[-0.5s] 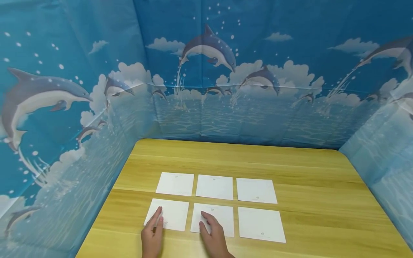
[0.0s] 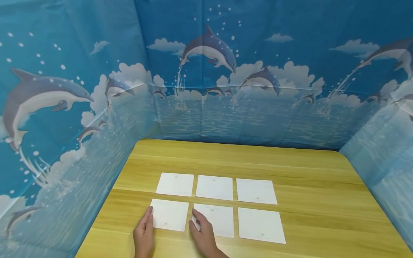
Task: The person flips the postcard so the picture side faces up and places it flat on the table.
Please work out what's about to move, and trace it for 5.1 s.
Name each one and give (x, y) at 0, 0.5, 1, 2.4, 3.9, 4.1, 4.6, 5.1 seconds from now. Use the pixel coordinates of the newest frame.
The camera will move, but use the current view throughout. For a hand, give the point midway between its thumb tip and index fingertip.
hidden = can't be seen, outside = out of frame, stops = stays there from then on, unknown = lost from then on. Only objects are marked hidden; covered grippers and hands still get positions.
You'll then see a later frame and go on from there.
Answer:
left hand: (157, 210) (152, 209) (154, 208) (155, 209) (155, 212) (153, 212) (152, 214) (151, 216)

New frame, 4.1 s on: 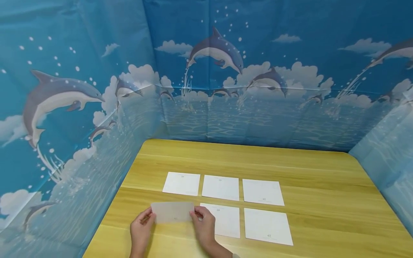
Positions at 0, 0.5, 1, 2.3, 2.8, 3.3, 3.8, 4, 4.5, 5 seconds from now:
blue postcard with four white characters and white back: (174, 212) (172, 212) (171, 214) (173, 222) (172, 219) stops
left hand: (159, 211) (158, 213) (157, 215) (159, 222) (158, 216) (160, 212) stops

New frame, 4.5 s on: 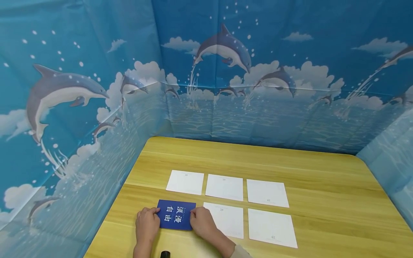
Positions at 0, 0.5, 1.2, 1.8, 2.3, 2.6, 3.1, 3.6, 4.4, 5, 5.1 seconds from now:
left hand: (163, 210) (163, 211) (167, 210) (185, 210) (201, 213) (205, 214) (207, 214) (210, 214) (209, 217) (208, 213) (208, 213)
right hand: (197, 214) (197, 217) (199, 210) (218, 213) (236, 216) (247, 218) (252, 218) (251, 218) stops

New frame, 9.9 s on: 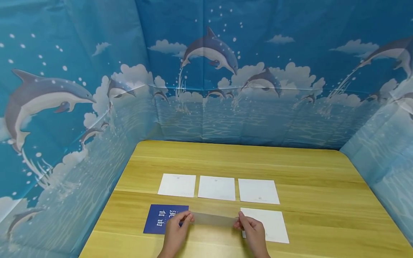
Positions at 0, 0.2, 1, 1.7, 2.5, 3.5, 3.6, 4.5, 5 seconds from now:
blue postcard with two white characters and white back: (214, 219) (214, 221) (214, 228) (213, 223) stops
left hand: (199, 216) (199, 218) (198, 226) (198, 225) (200, 222) (200, 222) (200, 222) (207, 217) (227, 210)
right hand: (244, 218) (243, 218) (240, 225) (238, 225) (236, 223) (236, 225) (236, 225) (236, 225) (256, 222)

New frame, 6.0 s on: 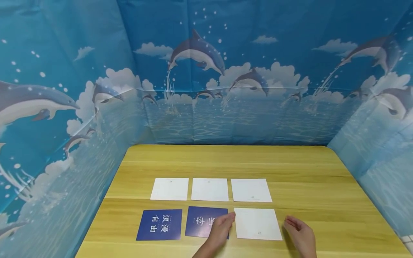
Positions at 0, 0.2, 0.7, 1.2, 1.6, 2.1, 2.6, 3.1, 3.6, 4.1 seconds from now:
left hand: (240, 215) (242, 214) (242, 215) (246, 215) (245, 214) (246, 213) (246, 211) (247, 211) (248, 216) (249, 221)

